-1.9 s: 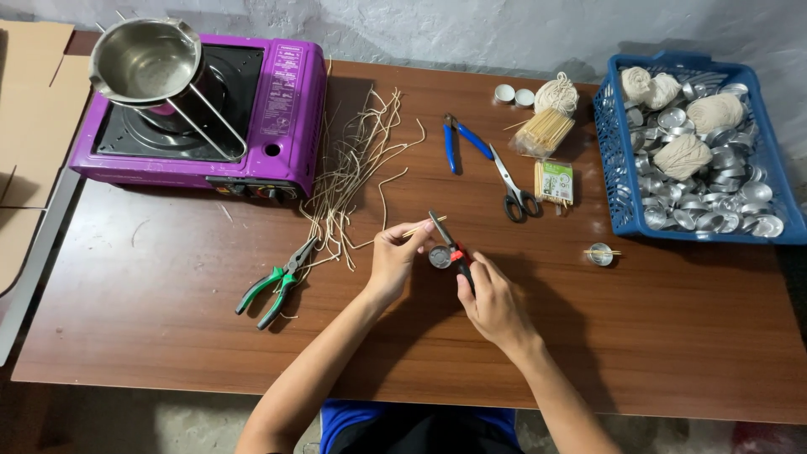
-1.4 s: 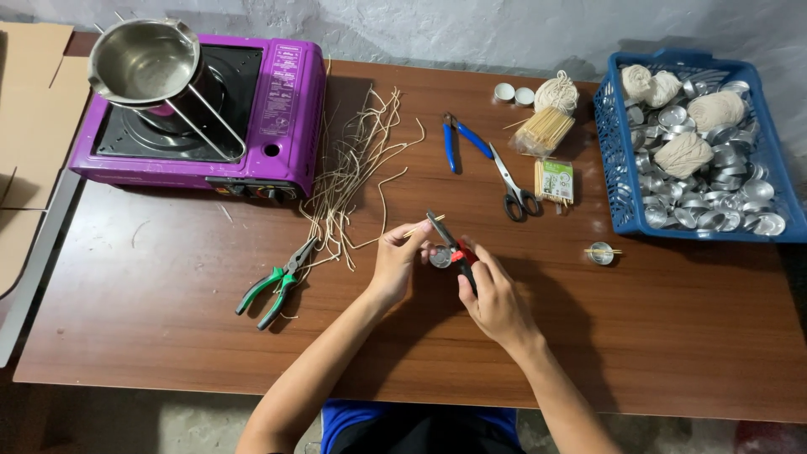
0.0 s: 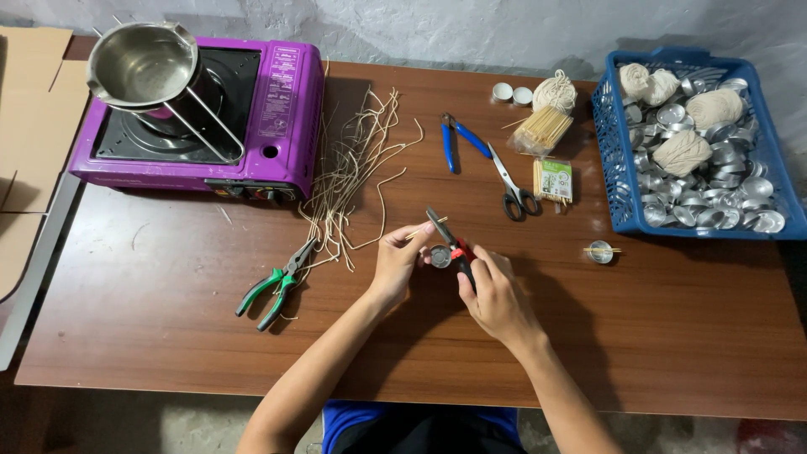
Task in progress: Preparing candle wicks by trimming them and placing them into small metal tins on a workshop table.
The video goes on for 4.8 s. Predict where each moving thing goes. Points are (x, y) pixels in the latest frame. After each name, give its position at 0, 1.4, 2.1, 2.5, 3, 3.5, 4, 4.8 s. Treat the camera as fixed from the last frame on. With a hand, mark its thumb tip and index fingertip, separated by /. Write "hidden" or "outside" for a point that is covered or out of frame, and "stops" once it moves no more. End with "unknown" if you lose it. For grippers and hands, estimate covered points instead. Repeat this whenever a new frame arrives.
left hand: (434, 227)/(435, 222) (438, 227)/(439, 223) (436, 228)/(438, 224) (435, 228)/(437, 224) (437, 228)/(438, 225) (425, 225)/(443, 230) (434, 226)/(445, 236) (439, 229)/(438, 225)

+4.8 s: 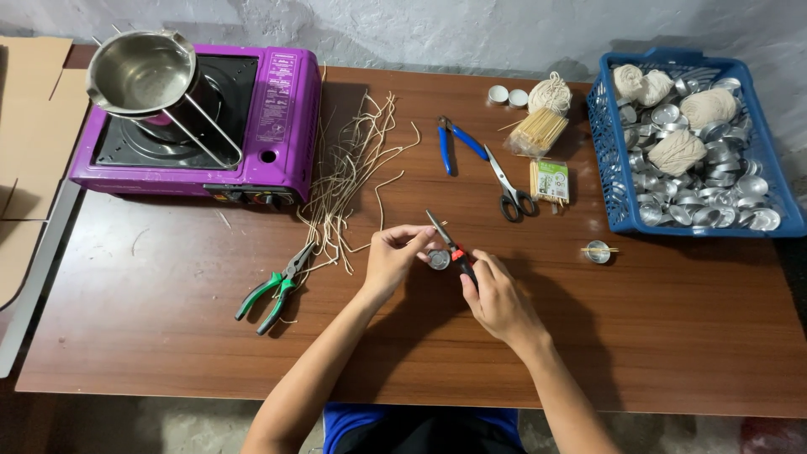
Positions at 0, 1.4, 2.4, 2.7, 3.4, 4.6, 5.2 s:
right hand: (460, 278)/(474, 275) (464, 277)/(470, 283) (456, 279)/(463, 280) (458, 274)/(464, 276) (457, 278)/(464, 283) (450, 276)/(463, 274) (459, 272)/(458, 264)

